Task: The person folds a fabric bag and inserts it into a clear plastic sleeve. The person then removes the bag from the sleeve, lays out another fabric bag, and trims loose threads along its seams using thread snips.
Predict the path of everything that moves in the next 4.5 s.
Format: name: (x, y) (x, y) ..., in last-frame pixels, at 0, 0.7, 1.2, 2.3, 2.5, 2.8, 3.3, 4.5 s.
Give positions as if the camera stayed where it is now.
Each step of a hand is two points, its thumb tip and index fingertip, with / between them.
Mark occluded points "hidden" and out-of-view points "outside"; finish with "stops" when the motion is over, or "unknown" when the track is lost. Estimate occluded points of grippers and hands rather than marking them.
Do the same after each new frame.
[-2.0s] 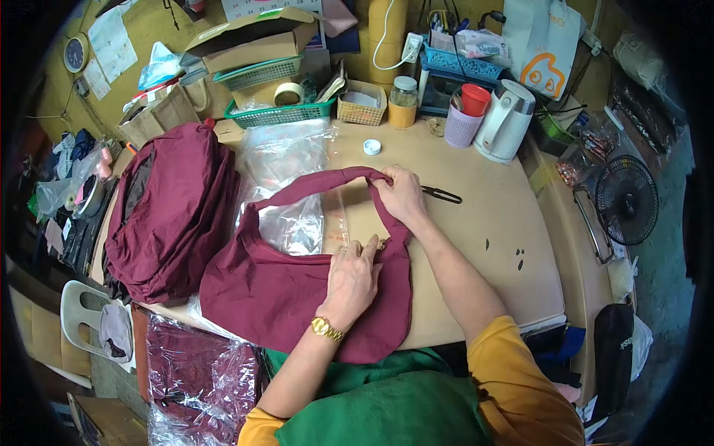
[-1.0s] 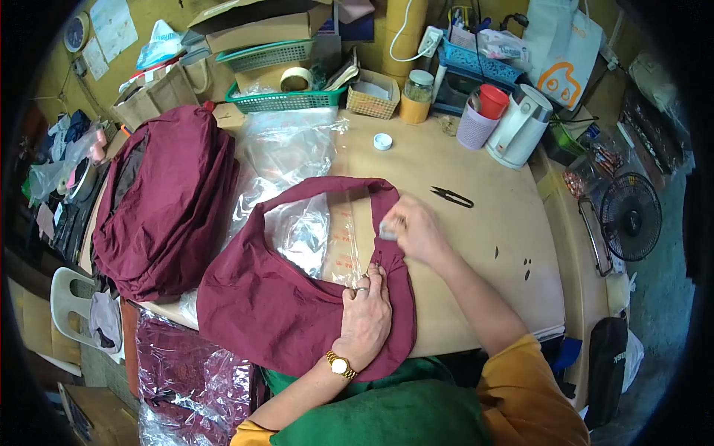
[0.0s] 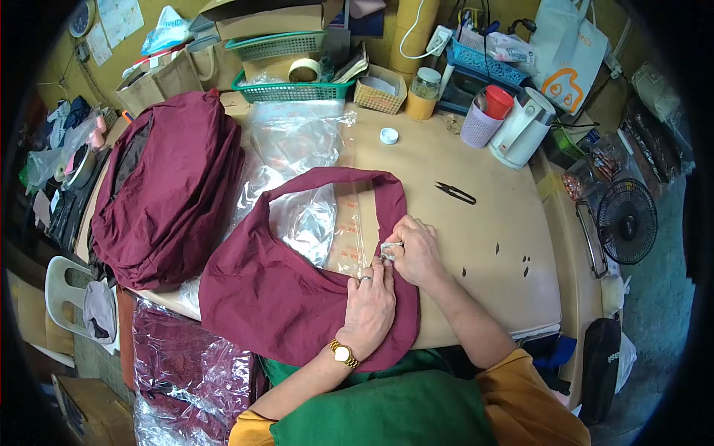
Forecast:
maroon fabric shoulder bag: (297, 306) (296, 307) (296, 304) (308, 286) (329, 281) (373, 282) (377, 280) (378, 219)
small crumpled gray cloth: (389, 251) (376, 250) (384, 234) (420, 160) stops
black thread snips: (456, 193) (456, 193) (456, 193) (418, 130) stops
left hand: (382, 291)/(382, 261) (382, 293)/(380, 262) (381, 289)/(382, 258) (393, 239)/(383, 229) (402, 227)/(383, 220) (335, 208)/(326, 206) (301, 343)/(308, 325) (178, 145)/(148, 180)
right hand: (390, 248)/(391, 247) (375, 243)/(384, 239) (386, 229)/(392, 228) (419, 151)/(420, 142) (382, 329)/(387, 298) (437, 338)/(440, 312) (482, 287)/(487, 287) (556, 136)/(561, 147)

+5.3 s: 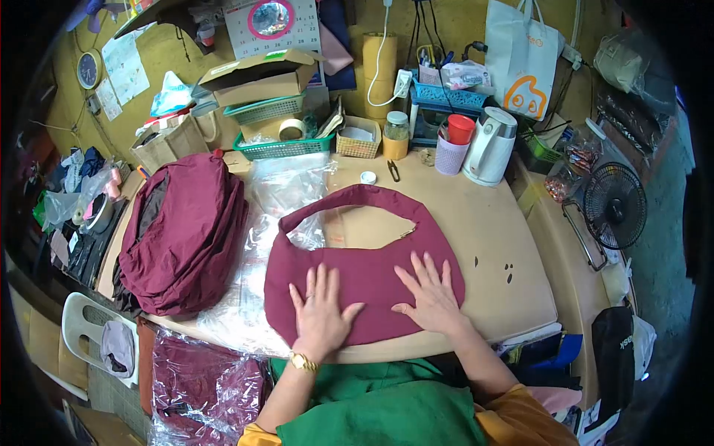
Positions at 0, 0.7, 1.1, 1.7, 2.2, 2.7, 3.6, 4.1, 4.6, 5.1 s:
maroon fabric shoulder bag: (365, 285) (370, 288) (381, 282) (378, 284) (364, 288) (370, 287) (368, 296) (362, 298) (394, 267) (382, 266)
left hand: (358, 304)/(332, 270) (271, 268)/(267, 266) (350, 272)/(326, 229) (388, 342)/(379, 291) (332, 324)/(316, 292) (318, 327)/(287, 297) (339, 331)/(322, 303) (439, 266)/(440, 239) (275, 321)/(266, 300) (268, 334)/(276, 324)
right hand: (395, 306)/(403, 265) (455, 236)/(456, 234) (432, 243)/(449, 218) (400, 300)/(407, 265) (353, 312)/(357, 308) (323, 317)/(325, 309) (363, 323)/(366, 281) (397, 329)/(404, 294) (432, 291)/(438, 261) (270, 280)/(274, 277)

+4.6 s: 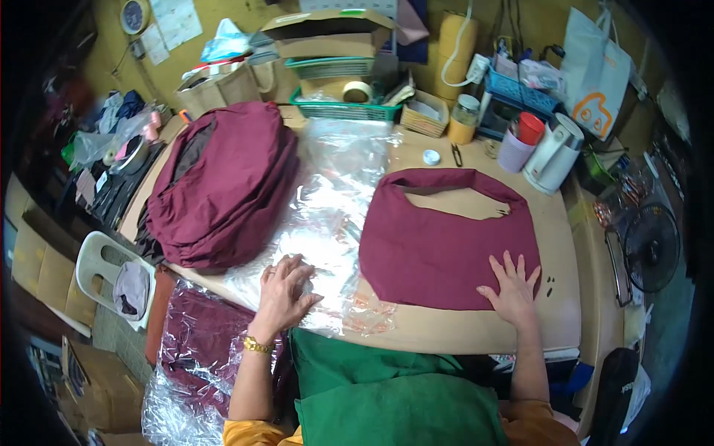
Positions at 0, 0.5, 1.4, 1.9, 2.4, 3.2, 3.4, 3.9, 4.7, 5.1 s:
clear plastic sleeve: hidden hidden hidden hidden hidden hidden hidden hidden (308, 266) (318, 292)
left hand: (313, 292)/(308, 268) (306, 306)/(317, 297) (310, 227)/(304, 225) (305, 246)/(307, 240) (301, 244)/(299, 244) (294, 240)/(294, 225) (295, 236)/(292, 226) (291, 250)/(289, 237) (301, 285)/(304, 286) (338, 219)/(331, 190)
right hand: (480, 289)/(491, 259) (316, 247)/(321, 244) (313, 284)/(307, 276) (317, 291)/(314, 283) (314, 290)/(313, 282) (323, 276)/(323, 251) (303, 273)/(302, 264) (308, 268)/(309, 246) (310, 267)/(310, 260) (299, 361)/(301, 363)

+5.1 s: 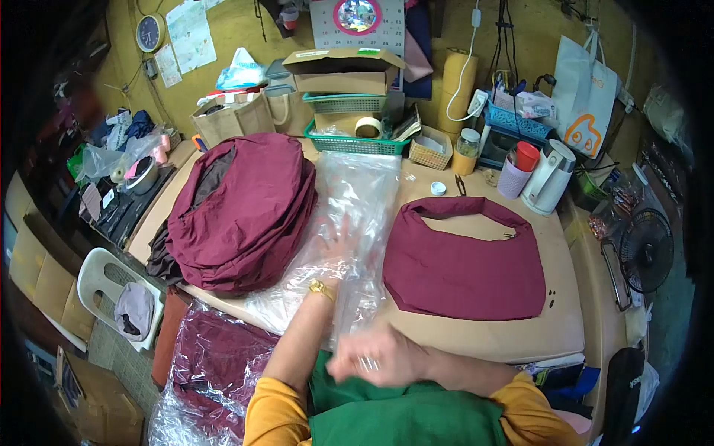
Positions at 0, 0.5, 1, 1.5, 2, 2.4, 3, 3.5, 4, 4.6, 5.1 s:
clear plastic sleeve: (357, 307) (459, 322) (443, 310) (431, 298) (425, 300) (412, 308) (411, 322) (405, 342) (407, 340) (326, 370) (338, 372)
left hand: (356, 246)/(349, 220) (357, 225)/(335, 202) (340, 303)/(332, 268) (362, 243)/(368, 240) (272, 322)/(321, 314) (279, 329)/(277, 306) (282, 321)/(273, 303) (296, 337)/(292, 343) (293, 339)/(291, 347) (205, 340)/(209, 345) (404, 355)/(398, 323)
right hand: (340, 370)/(343, 372) (619, 304)/(619, 302) (408, 337)/(409, 321) (373, 303)/(372, 288) (379, 281)/(379, 280) (430, 265)/(434, 262) (454, 277)/(455, 265) (457, 282)/(458, 259) (447, 279)/(453, 274) (461, 342)/(456, 337) (400, 352)/(402, 326)

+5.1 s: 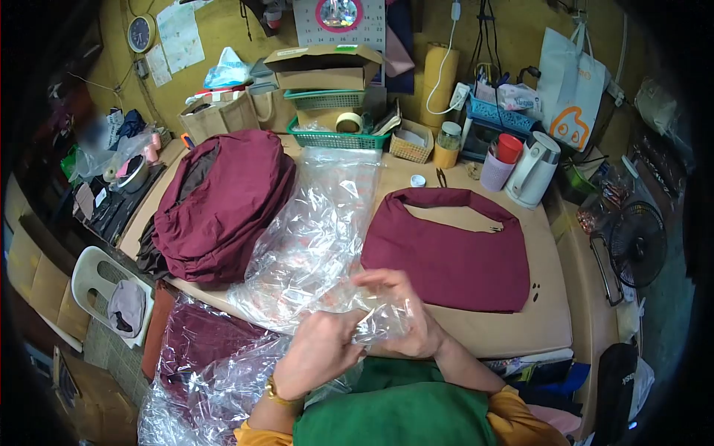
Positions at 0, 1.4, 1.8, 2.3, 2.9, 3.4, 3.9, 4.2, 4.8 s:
clear plastic sleeve: (301, 357) (284, 338) (294, 337) (365, 345) (386, 342) (350, 337) (392, 317) (381, 315) (386, 311)
left hand: (368, 344)/(362, 311) (240, 290)/(235, 283) (207, 279)/(202, 273) (281, 319)/(286, 304) (309, 335)/(314, 327) (234, 289)/(248, 282) (302, 335)/(308, 328) (293, 324)/(305, 317) (293, 337)/(300, 328)
right hand: (361, 340)/(363, 313) (354, 325)/(360, 322) (398, 316)/(397, 315) (500, 245)/(486, 258) (529, 273)/(510, 284) (445, 348)/(446, 355) (510, 258)/(488, 276) (497, 267)/(473, 275) (491, 267)/(476, 278)

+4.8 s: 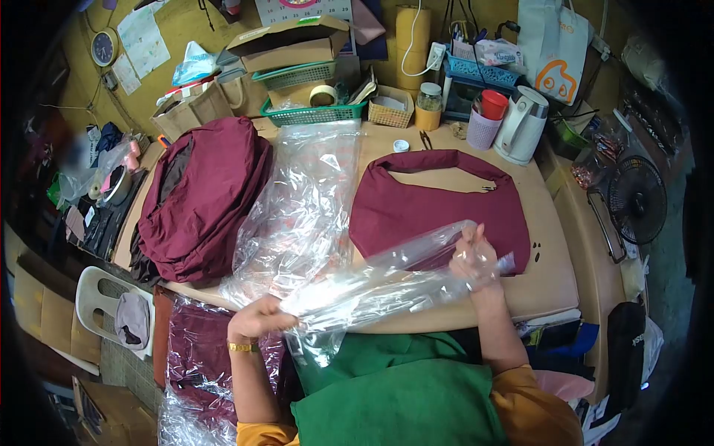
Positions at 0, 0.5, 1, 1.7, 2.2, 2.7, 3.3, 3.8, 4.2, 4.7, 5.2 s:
maroon fabric shoulder bag: (435, 225) (435, 225) (435, 225) (444, 255) (460, 276) (475, 299) (529, 220) (426, 251) (404, 229) (468, 232) (441, 236)
clear plastic sleeve: (379, 287) (417, 234) (333, 170) (349, 186) (390, 230) (390, 236) (399, 234) (371, 231) (403, 232) (465, 238) (442, 243)
left hand: (287, 325)/(295, 314) (273, 259)/(285, 222) (201, 177)/(196, 146) (425, 262)/(391, 219) (372, 309)/(353, 269) (367, 256)/(357, 241) (417, 277)/(405, 233) (371, 177)/(374, 178) (461, 334)/(471, 318) (432, 291)/(442, 260) (463, 342)/(482, 305)
right hand: (487, 229)/(472, 242) (549, 233)/(526, 189) (500, 242)/(498, 210) (501, 297)/(494, 282) (445, 241)/(436, 232) (476, 264)/(471, 256) (568, 231)/(570, 220) (452, 264)/(455, 250) (424, 207)/(426, 193) (435, 250)/(423, 241) (397, 274)/(384, 244)

